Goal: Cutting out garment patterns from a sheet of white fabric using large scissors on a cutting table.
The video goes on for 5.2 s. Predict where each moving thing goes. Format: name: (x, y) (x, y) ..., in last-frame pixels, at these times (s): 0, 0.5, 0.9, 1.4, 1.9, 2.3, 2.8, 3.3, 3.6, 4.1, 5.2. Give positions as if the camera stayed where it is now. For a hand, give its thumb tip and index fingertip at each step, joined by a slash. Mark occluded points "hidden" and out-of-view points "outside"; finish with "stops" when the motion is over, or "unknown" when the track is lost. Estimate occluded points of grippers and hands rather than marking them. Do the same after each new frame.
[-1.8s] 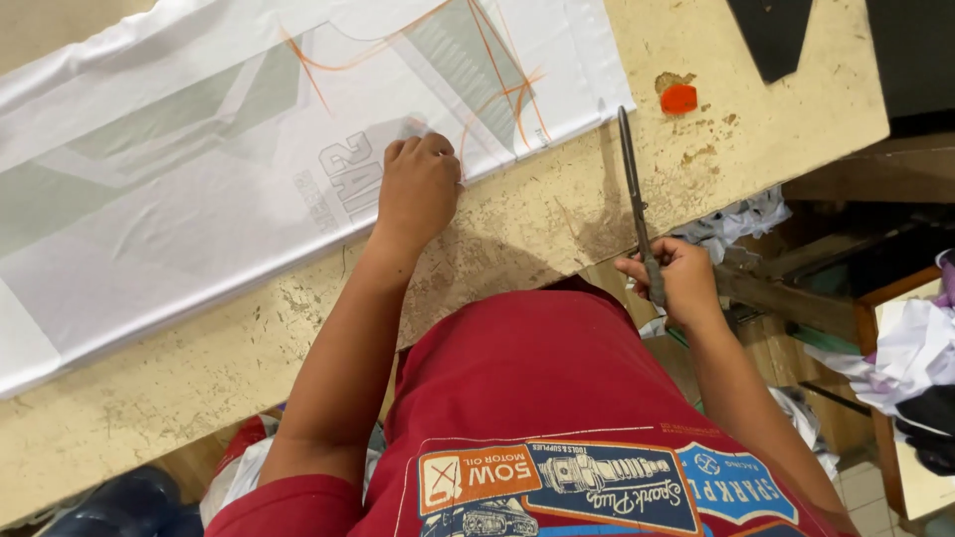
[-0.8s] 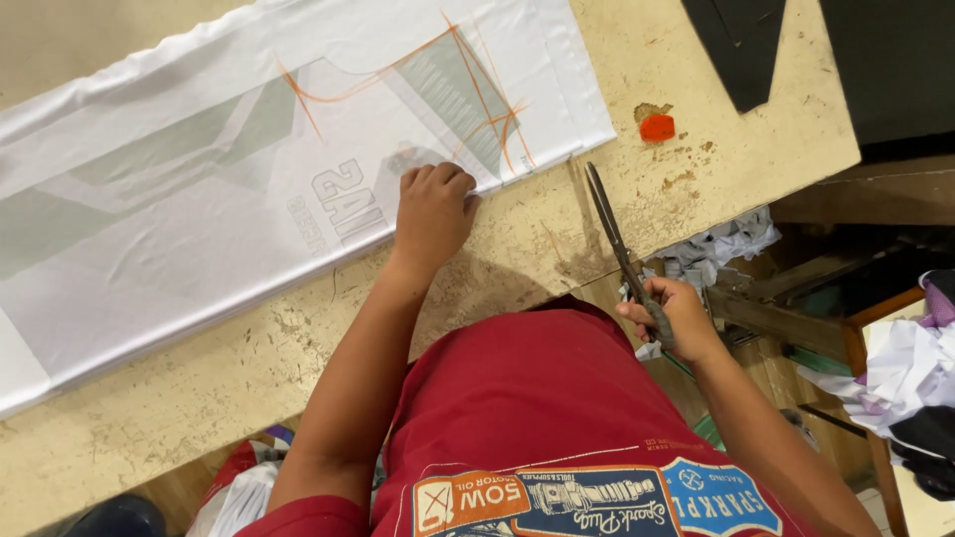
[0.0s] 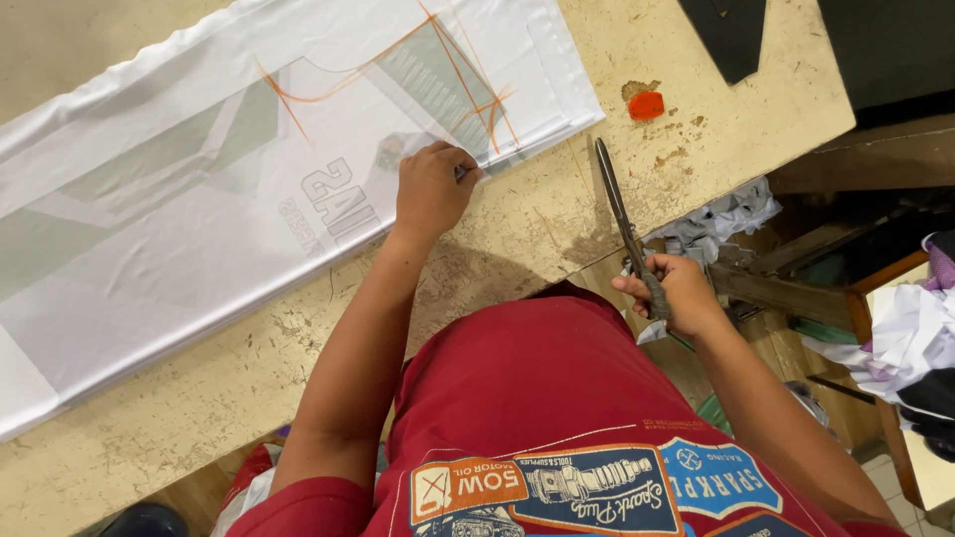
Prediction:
large black scissors: (625, 230) (613, 220) (566, 228) (545, 218) (535, 211) (529, 204) (528, 208) (512, 180) (504, 174) (488, 180) (526, 133)
left hand: (476, 176)/(473, 173) (476, 179)/(473, 176) (476, 173)/(470, 173) (480, 181)/(477, 171) (484, 189)/(482, 167) (483, 195)/(482, 168) (482, 197)/(482, 169) (482, 197)/(482, 167) (481, 196)/(481, 165) (450, 193)/(468, 152) (507, 206)/(476, 169)
right hand: (615, 281)/(639, 288) (614, 271)/(630, 268) (580, 277)/(591, 278) (551, 270)/(569, 271) (534, 271)/(554, 267) (527, 269)/(551, 265) (532, 274)/(551, 266) (495, 251)/(537, 246) (515, 247)/(516, 239) (481, 246)/(475, 243) (532, 193)/(554, 189)

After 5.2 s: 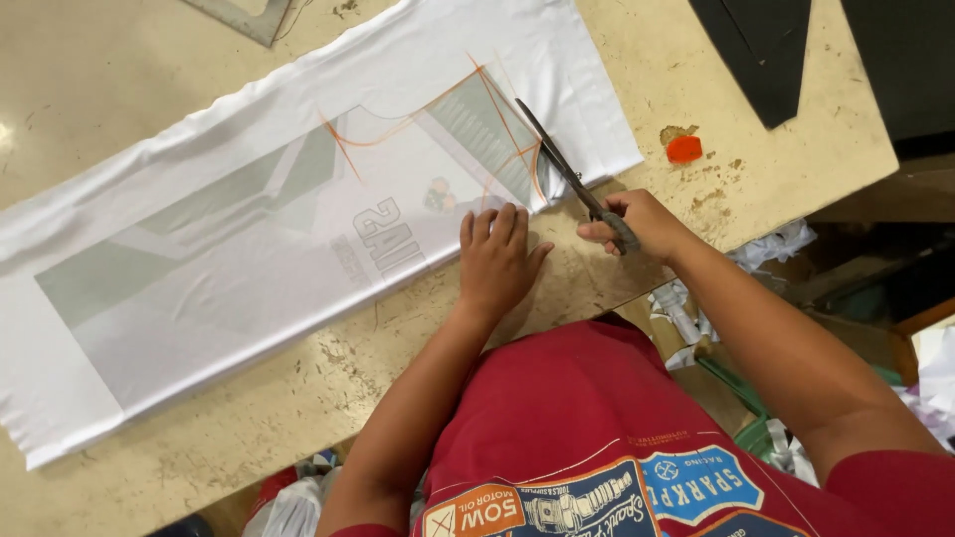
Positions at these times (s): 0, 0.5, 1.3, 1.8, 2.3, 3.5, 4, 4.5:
large black scissors: (573, 179) (581, 166) (588, 164) (697, 73) (722, 28) stops
white printed jersey fabric: (306, 239) (306, 239) (306, 239) (306, 239) (310, 220) (294, 220) (288, 230) (291, 232)
left hand: (551, 245)/(522, 210) (551, 242)/(525, 211) (550, 240)/(526, 211) (556, 227)/(526, 209) (577, 193)/(520, 148) (564, 161)/(512, 112) (568, 166)/(512, 115) (570, 170)/(521, 121)
right hand: (576, 234)/(597, 230) (573, 229)/(598, 224) (593, 211)/(621, 208) (703, 136)/(705, 121) (574, 71)/(580, 48) (569, 75)/(572, 36) (580, 167)/(567, 123) (520, 146)/(506, 135)

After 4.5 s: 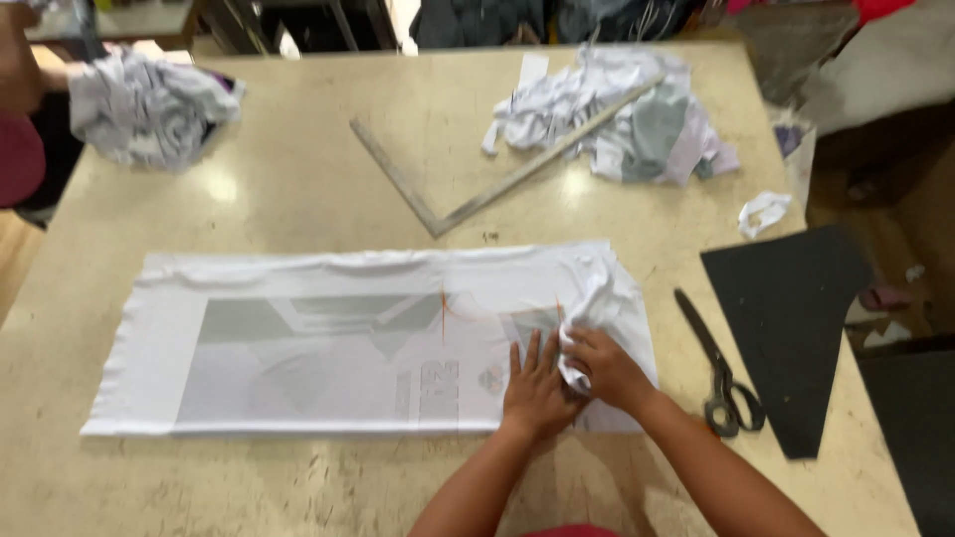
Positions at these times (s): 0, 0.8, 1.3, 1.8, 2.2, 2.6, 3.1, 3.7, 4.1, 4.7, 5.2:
large black scissors: (718, 367) (718, 367) (718, 367) (718, 367) (723, 365) (723, 372) (719, 402) (632, 415) (626, 403) (637, 394) (599, 369)
left hand: (594, 397)/(572, 345) (591, 385)/(571, 333) (601, 391)/(576, 336) (596, 390)/(566, 334) (581, 387)/(562, 364) (565, 385)/(564, 375) (574, 386)/(563, 374) (564, 377)/(560, 372) stops
right hand: (566, 362)/(559, 350) (715, 384)/(724, 376) (580, 284)/(575, 278) (661, 332)/(662, 327) (723, 426)/(723, 407) (726, 407)/(737, 383) (708, 427)/(727, 438) (632, 471)/(649, 470) (620, 455)/(639, 458) (630, 443)/(650, 448) (593, 417)/(611, 422)

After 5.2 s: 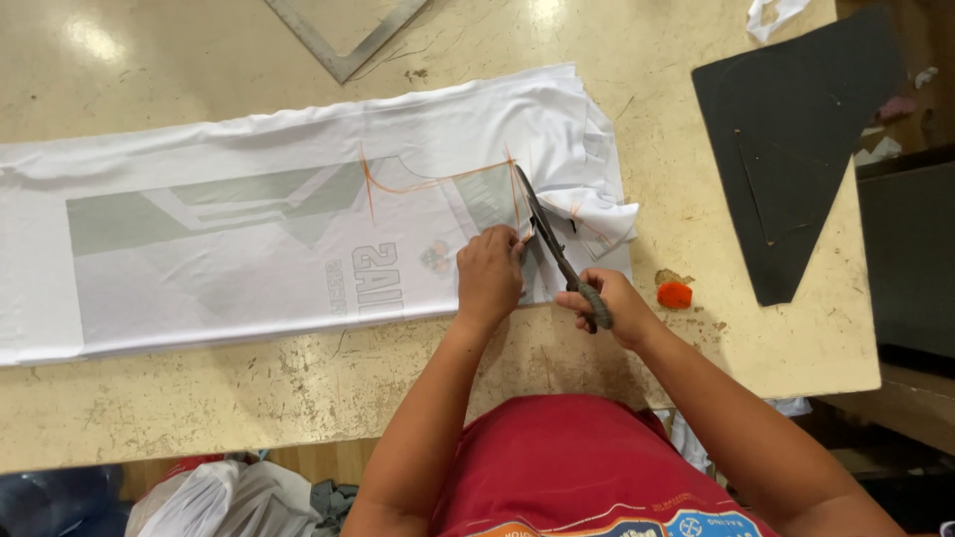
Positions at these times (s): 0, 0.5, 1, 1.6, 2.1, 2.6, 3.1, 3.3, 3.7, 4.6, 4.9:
large black scissors: (557, 251) (542, 239) (539, 242) (540, 224) (694, 237) (698, 170) (695, 188) stops
white printed jersey fabric: (298, 230) (301, 227) (301, 227) (301, 227) (301, 227) (301, 227) (298, 235) (290, 239) (293, 242) (314, 236) (314, 243)
left hand: (520, 247)/(514, 247) (516, 211)/(503, 191) (521, 214)/(504, 186) (524, 216)/(504, 182) (521, 218)/(502, 192) (517, 252)/(506, 230) (503, 302)/(506, 294) (496, 303)/(503, 295) (502, 300)/(506, 293) (506, 291)/(508, 284) (498, 298)/(503, 291)
right hand: (556, 296)/(577, 298) (532, 292)/(561, 294) (531, 291)/(556, 293) (529, 273)/(557, 270) (671, 284)/(688, 290) (662, 226)/(677, 209) (570, 262)/(568, 252) (533, 301)/(532, 297) (531, 293)/(545, 291) (533, 294)/(537, 281) (522, 294)/(519, 288)

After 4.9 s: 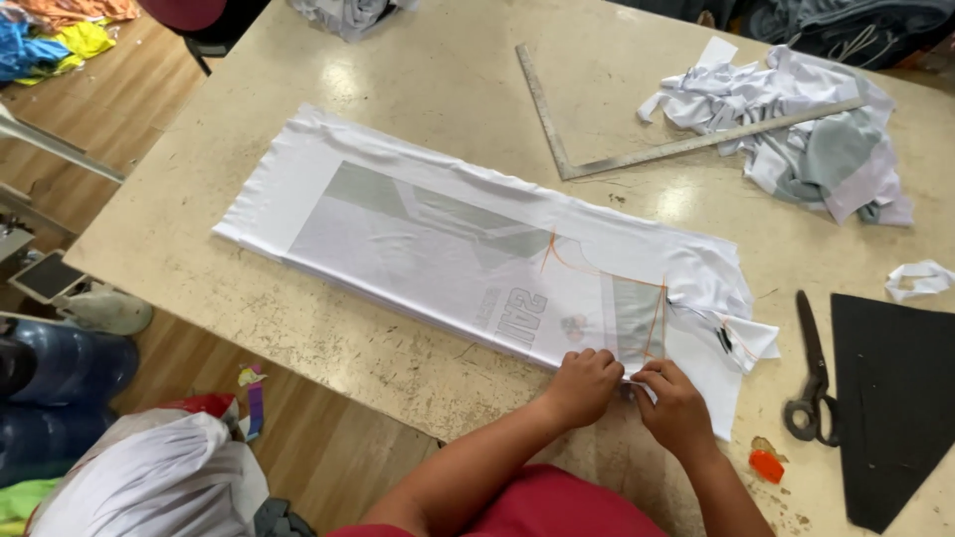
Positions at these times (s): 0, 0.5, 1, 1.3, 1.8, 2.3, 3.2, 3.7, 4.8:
large black scissors: (815, 373) (815, 373) (815, 373) (815, 373) (808, 367) (800, 366) (779, 364) (767, 329) (739, 284)
left hand: (605, 381)/(612, 378) (605, 388)/(611, 391) (621, 395)/(620, 395) (638, 403)/(622, 395) (666, 424)/(652, 369) (679, 406)/(671, 356) (681, 391)/(660, 357) (682, 389)/(659, 360) (687, 379)/(662, 355)
right hand: (635, 385)/(634, 379) (639, 399)/(634, 390) (641, 402)/(639, 397) (693, 406)/(694, 400) (788, 419)/(811, 399) unknown

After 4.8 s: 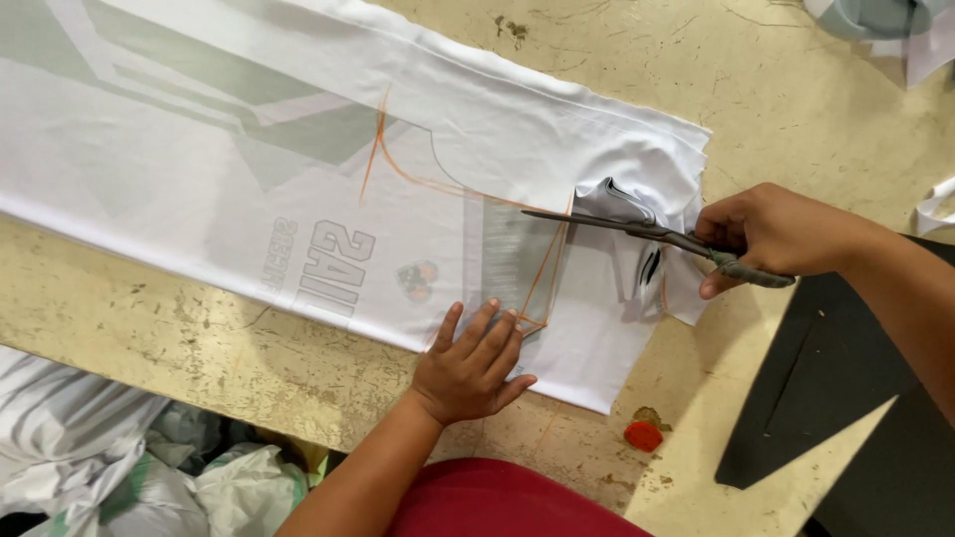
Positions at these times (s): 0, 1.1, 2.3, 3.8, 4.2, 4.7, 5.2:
large black scissors: (657, 234) (643, 226) (567, 213) (486, 220) (484, 228) (476, 222) (407, 210)
left hand: (536, 378)/(519, 330) (538, 377)/(519, 333) (533, 379)/(513, 336) (485, 424)/(492, 369) (323, 168)/(312, 100) (334, 185)/(340, 92) (335, 182)/(342, 84)
right hand: (699, 298)/(718, 265) (685, 296)/(720, 256) (620, 281)/(656, 243) (558, 269)/(566, 259) (559, 283)/(560, 279) (548, 295)/(546, 286) (452, 297)/(483, 285)

